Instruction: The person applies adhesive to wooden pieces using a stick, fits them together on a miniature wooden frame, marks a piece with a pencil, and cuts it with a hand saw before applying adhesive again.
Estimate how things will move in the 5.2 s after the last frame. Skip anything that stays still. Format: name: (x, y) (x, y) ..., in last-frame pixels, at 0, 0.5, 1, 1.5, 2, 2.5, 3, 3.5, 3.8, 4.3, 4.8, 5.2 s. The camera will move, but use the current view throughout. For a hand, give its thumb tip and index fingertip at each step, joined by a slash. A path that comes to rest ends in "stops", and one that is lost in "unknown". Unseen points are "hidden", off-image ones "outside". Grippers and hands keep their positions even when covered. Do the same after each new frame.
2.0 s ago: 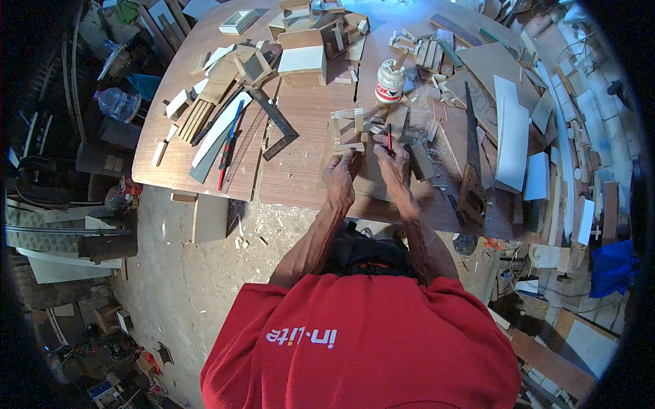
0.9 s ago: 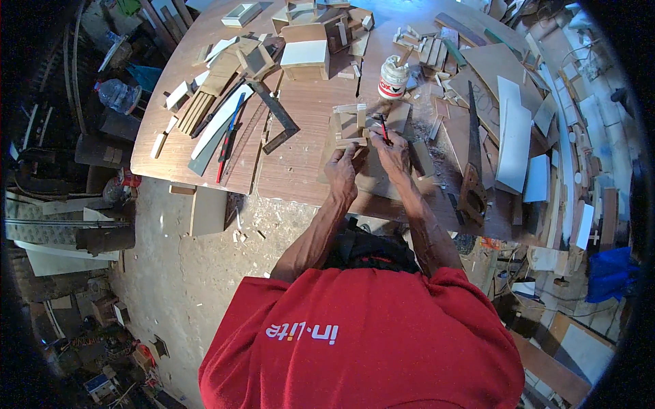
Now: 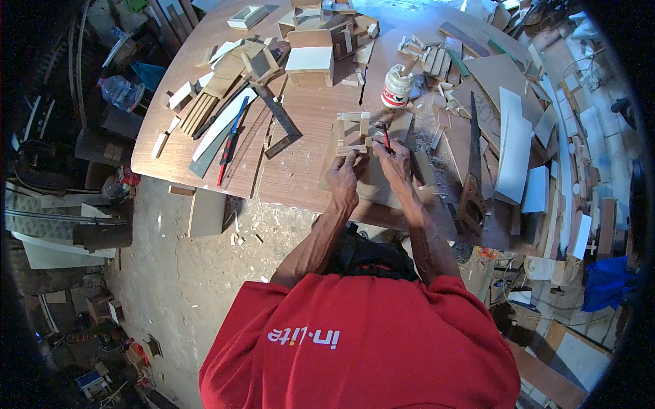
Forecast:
red pencil: (387, 137) (387, 138) (392, 144) (389, 152) (388, 153) (390, 155) (402, 155) (421, 155) (419, 151) (434, 154) (434, 154) (401, 157)
small wooden strip with a white face: (352, 149) (351, 150) (355, 162) (359, 159) (358, 159) (359, 160) (367, 158) (370, 157) (378, 160) (399, 151) (397, 153) (369, 161)
left hand: (349, 152)/(354, 148) (351, 151)/(356, 151) (357, 163)/(361, 166) (359, 162)/(362, 164) (357, 162)/(360, 162) (354, 158)/(359, 160) (367, 157)/(369, 155) (367, 156)/(370, 152) (377, 162)/(370, 143) (373, 165)/(374, 162) (373, 161)/(371, 178) (364, 166)/(368, 162)
right hand: (375, 145)/(376, 139) (375, 146)/(374, 142) (381, 153)/(381, 155) (378, 161)/(377, 163) (375, 162)/(373, 161) (376, 168)/(375, 159) (383, 160)/(384, 150) (409, 156)/(405, 162) (410, 154)/(406, 161) (414, 159)/(415, 154) (415, 159)/(414, 153) (383, 161)/(392, 159)

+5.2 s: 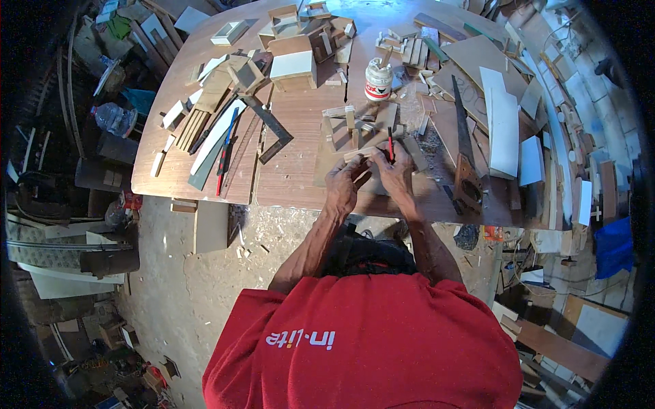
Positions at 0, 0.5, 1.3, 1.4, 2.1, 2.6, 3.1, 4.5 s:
red pencil: (391, 145) (375, 140) (374, 142) stops
small wooden strip with a white face: (360, 153) (339, 150) (355, 166) (355, 166) (356, 168) (356, 168) (356, 168) hidden
left hand: (356, 158)/(359, 155) (339, 153)/(339, 152) (354, 167)/(346, 169) (354, 168)/(345, 169) (344, 158)/(330, 146) (339, 156)/(333, 150) (342, 157)/(335, 146) (340, 161)/(332, 150)
right hand: (374, 152)/(382, 149) (368, 150)/(370, 153) (383, 153)/(387, 147) (380, 152)/(385, 145) (356, 145)/(361, 138) (351, 141)/(359, 146) (352, 143)/(362, 146) (346, 136)/(353, 134)

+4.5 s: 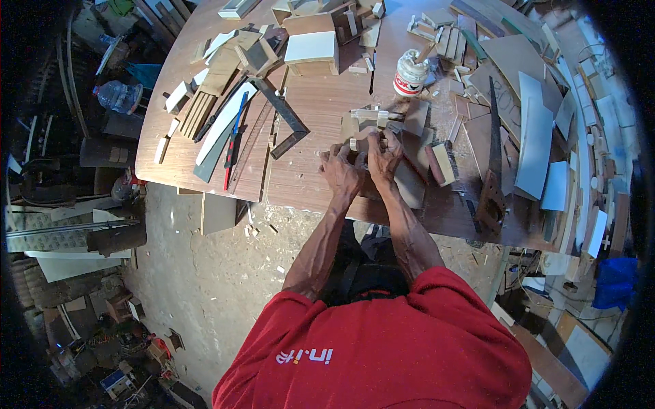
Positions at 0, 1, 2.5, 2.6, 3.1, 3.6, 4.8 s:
small wooden strip with a white face: hidden (377, 166) (372, 146) (374, 145) (375, 144) (374, 143) (378, 150)
left hand: (360, 160)/(351, 146) (356, 173)/(348, 166) (367, 150)/(372, 151) (370, 150)/(375, 152) (371, 152)/(377, 151) (371, 152)/(376, 151) (373, 158)/(377, 152)
right hand: (369, 134)/(377, 132) (385, 177)/(386, 164) (390, 156)/(393, 148) (392, 154)/(393, 147) (393, 150)/(394, 147) (392, 150)/(393, 147) (396, 159)/(397, 154)

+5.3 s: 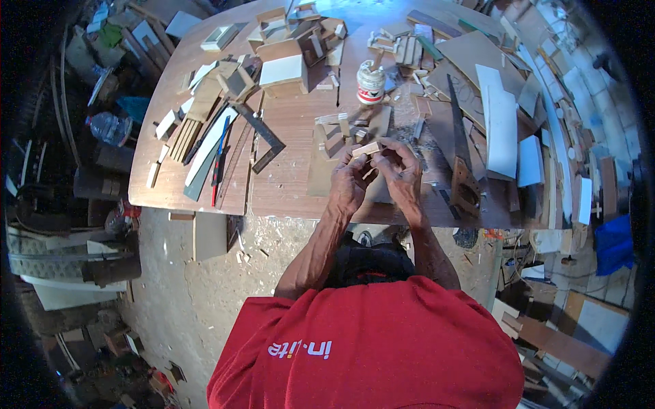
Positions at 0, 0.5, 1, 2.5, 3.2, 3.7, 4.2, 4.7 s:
red pencil: hidden hidden (407, 184) (407, 184) (395, 149) (398, 150) (387, 142) (366, 136)
small wooden strip with a white face: (365, 150) (405, 154) (409, 156) (330, 154) stops
left hand: (361, 156)/(361, 148) (406, 165)/(402, 159) (413, 169)/(410, 154) (327, 158)/(331, 161) (329, 158)/(332, 159) (331, 156)/(320, 154) stops
right hand: (380, 156)/(382, 144) (422, 157)/(423, 150) (426, 157)/(425, 153) (388, 171)/(387, 160) (386, 162)/(391, 150) (392, 145)/(391, 152) (380, 136)/(375, 135) (361, 135)/(361, 133)

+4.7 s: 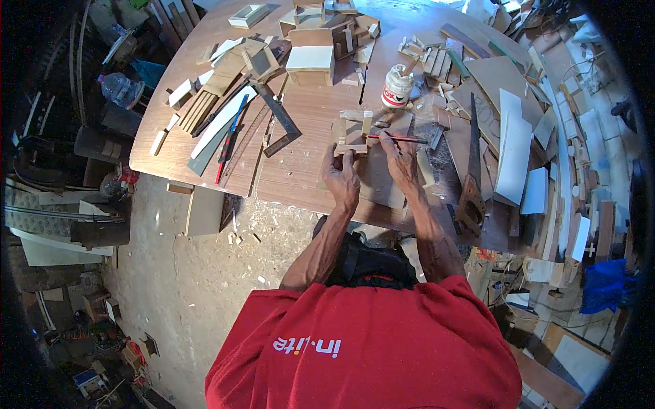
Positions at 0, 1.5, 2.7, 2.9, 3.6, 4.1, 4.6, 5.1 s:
red pencil: (397, 138) (374, 143) (373, 145) (378, 143) (451, 206) (446, 217) (432, 210) (417, 200)
small wooden strip with a white face: (352, 148) (350, 150) (351, 149) (351, 150) (387, 183) (399, 187) stops
left hand: (348, 151)/(339, 143) (348, 152)/(343, 143) (350, 151)/(346, 142) (347, 154)/(341, 147) (387, 180)/(385, 166) (375, 184)/(376, 166) (319, 170)/(311, 157) (320, 136)/(314, 127)
right hand: (383, 136)/(382, 134) (362, 145)/(362, 142) (360, 147)/(362, 140) (367, 143)/(366, 138) (439, 188)/(437, 185) (435, 195)/(438, 189) (418, 191)/(418, 184) (410, 186)/(410, 180)

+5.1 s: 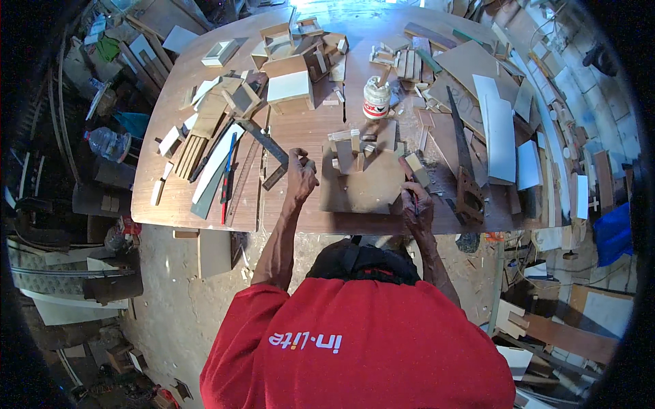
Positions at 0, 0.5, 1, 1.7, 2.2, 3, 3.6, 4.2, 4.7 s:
red pencil: (416, 203) (412, 204) (391, 189) (389, 189) (397, 190) (432, 209) (433, 215) (439, 216) (439, 222)
miniature wooden frame: (347, 150) (347, 150) (347, 150) (345, 150) (346, 150) (303, 120) stops
left hand: (312, 161)/(304, 154) (311, 148)/(302, 136) (313, 157)/(300, 147) (335, 185)/(322, 140) (345, 180)/(328, 138) (314, 143)/(292, 125) (301, 159)/(277, 143) (368, 192)/(360, 181) (375, 199)/(373, 181)
right hand: (406, 190)/(405, 185) (404, 191)/(402, 187) (383, 179)/(385, 172) (380, 177)/(381, 170) (388, 179)/(389, 172) (426, 201)/(429, 195) (427, 200)/(430, 196) (433, 203)/(432, 195) (433, 210)/(432, 202)

